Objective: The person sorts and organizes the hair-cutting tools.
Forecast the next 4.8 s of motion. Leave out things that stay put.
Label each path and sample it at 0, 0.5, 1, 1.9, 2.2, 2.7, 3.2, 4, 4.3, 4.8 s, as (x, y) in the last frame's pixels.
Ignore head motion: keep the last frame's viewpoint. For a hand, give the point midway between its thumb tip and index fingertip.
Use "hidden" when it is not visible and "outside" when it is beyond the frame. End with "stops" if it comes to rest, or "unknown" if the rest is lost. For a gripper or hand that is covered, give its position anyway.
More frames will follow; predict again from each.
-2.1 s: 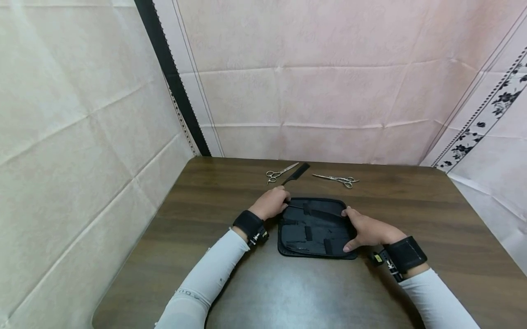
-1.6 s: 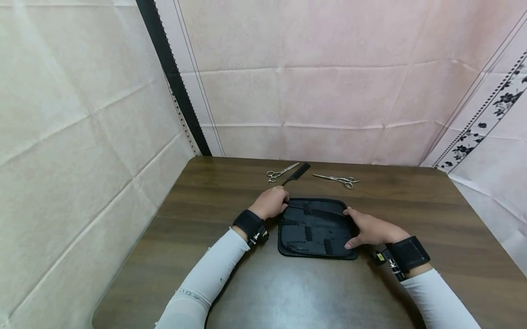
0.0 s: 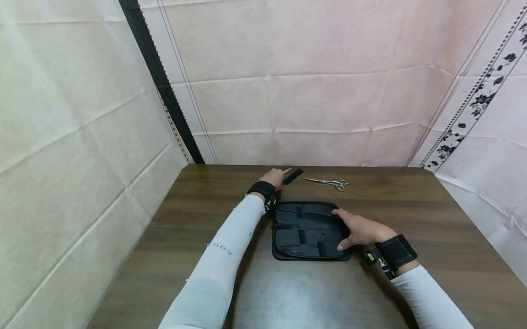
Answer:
black tail comb: (286, 182) (280, 184) (268, 191) (271, 206) (272, 206) (275, 203) (276, 203) (276, 203) (275, 204) (279, 199)
left hand: (278, 184) (273, 190) (258, 195) (257, 203) (259, 203) (259, 200) (261, 196) (262, 197) (262, 199) (266, 191)

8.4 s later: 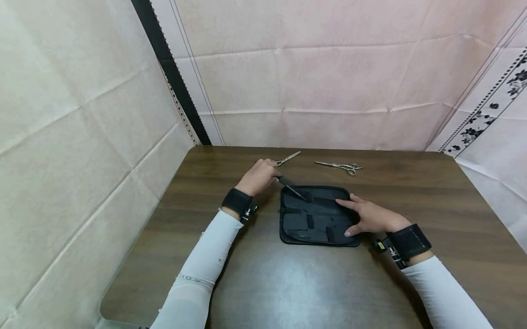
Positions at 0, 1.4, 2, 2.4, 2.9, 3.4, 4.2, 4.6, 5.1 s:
black tail comb: (287, 186) (282, 196) (282, 196) (282, 196) (283, 195) (282, 193) (284, 196) stops
left hand: (278, 180) (273, 196) (272, 198) (271, 197) (272, 196) (270, 194) (273, 198) unknown

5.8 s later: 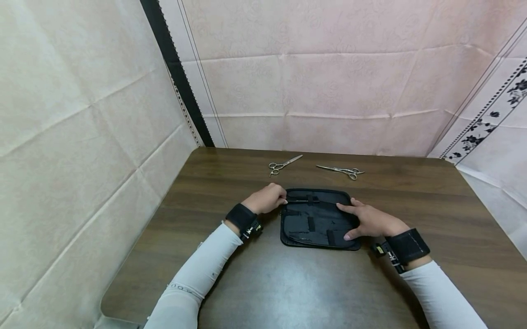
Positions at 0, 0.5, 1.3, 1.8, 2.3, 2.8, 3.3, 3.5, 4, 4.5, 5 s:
black tail comb: (293, 201) (296, 201) (299, 201) (300, 201) (299, 202) (299, 202) (300, 202) (301, 202) (306, 202) (309, 203) (311, 203)

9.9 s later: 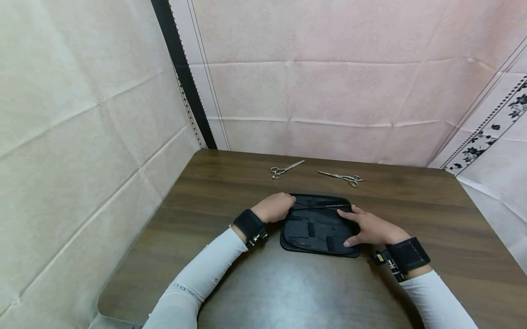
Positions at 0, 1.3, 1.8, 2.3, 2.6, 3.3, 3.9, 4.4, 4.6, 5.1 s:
left hand: (290, 208) (285, 208) (285, 209) (292, 213) (288, 219) (288, 220) unknown
right hand: (338, 227) (340, 225) (346, 201) (352, 178) (354, 179) (355, 182) (356, 186) (357, 187) (357, 188) (364, 189)

